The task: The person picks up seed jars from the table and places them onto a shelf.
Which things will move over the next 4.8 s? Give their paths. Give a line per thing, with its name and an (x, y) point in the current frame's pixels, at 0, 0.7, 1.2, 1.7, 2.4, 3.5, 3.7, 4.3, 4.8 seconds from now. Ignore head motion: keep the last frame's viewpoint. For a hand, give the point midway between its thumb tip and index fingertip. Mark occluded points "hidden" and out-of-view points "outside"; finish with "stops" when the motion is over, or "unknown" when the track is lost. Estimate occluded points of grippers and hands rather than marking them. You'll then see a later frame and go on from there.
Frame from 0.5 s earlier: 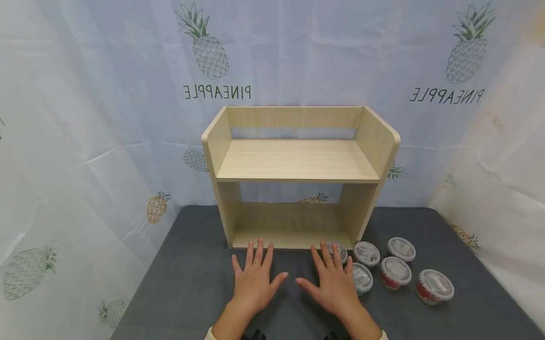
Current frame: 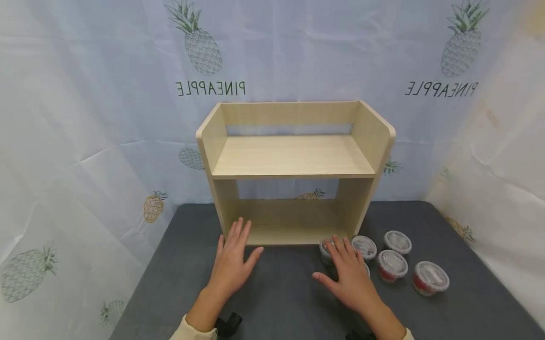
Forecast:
red-labeled plastic seed jar: (430, 279) (430, 279) (430, 278) (429, 278) (430, 278) (434, 233) (417, 208) (361, 154) (351, 148)
left hand: (255, 238) (209, 190) (218, 200) (218, 206) (218, 208) stops
right hand: (322, 260) (429, 261) (442, 275) (439, 276) (439, 276) (445, 232) (425, 205) (365, 146) (351, 141)

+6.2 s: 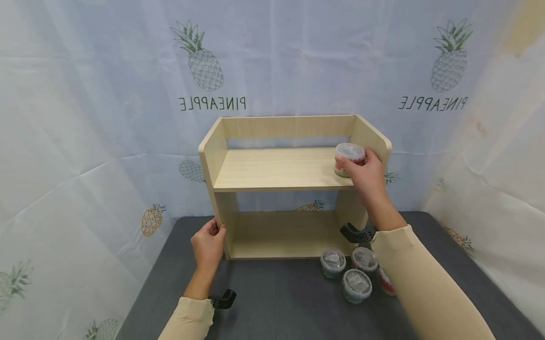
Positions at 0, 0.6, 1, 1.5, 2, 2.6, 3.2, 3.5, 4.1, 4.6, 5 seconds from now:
right hand: (348, 151) (377, 181) (415, 209) (407, 242) (402, 249) (406, 250) stops

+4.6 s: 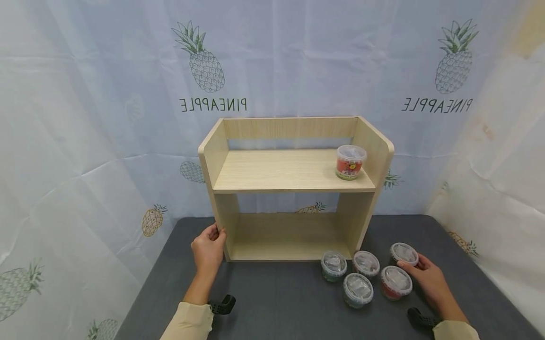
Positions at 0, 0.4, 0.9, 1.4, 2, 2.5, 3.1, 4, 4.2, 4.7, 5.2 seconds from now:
plastic jar of dark seeds: (403, 256) (405, 256) (412, 253) (406, 239) (381, 224) (331, 193) (290, 163) stops
right hand: (412, 258) (412, 257) (422, 253) (414, 240) (389, 223) (335, 191) (287, 161) stops

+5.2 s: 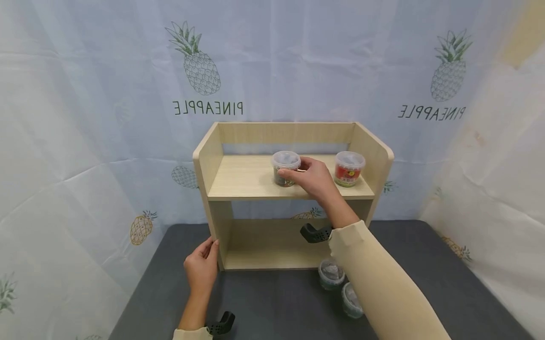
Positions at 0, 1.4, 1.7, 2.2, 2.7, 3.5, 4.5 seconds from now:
red-labeled plastic seed jar: (394, 293) (394, 293) (394, 293) (394, 289) (394, 289) (394, 289) (400, 273)
right hand: (285, 165) (397, 244) (408, 264) (400, 282) (396, 286) (397, 288) (406, 267)

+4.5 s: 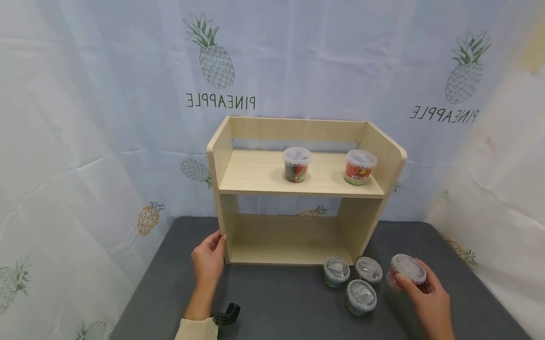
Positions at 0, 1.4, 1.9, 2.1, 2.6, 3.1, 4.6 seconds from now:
red-labeled plastic seed jar: (406, 273) (248, 166) (242, 161) (242, 162) (237, 162) stops
right hand: (411, 268) (243, 161) (239, 152) (239, 153) (235, 155) (234, 157) (322, 231)

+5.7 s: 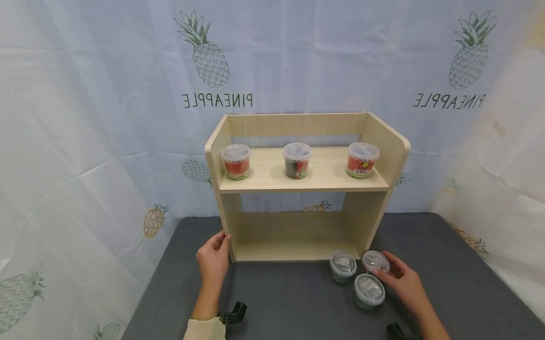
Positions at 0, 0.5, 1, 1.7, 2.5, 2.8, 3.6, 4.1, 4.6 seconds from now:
plastic jar of dark seeds: (375, 264) (375, 265) (375, 265) (376, 263) (376, 263) (376, 263) (375, 263) (375, 264) (385, 259)
right hand: (381, 263) (380, 264) (380, 263) (380, 263) (380, 263) (379, 263) (379, 265) (379, 264) (391, 258)

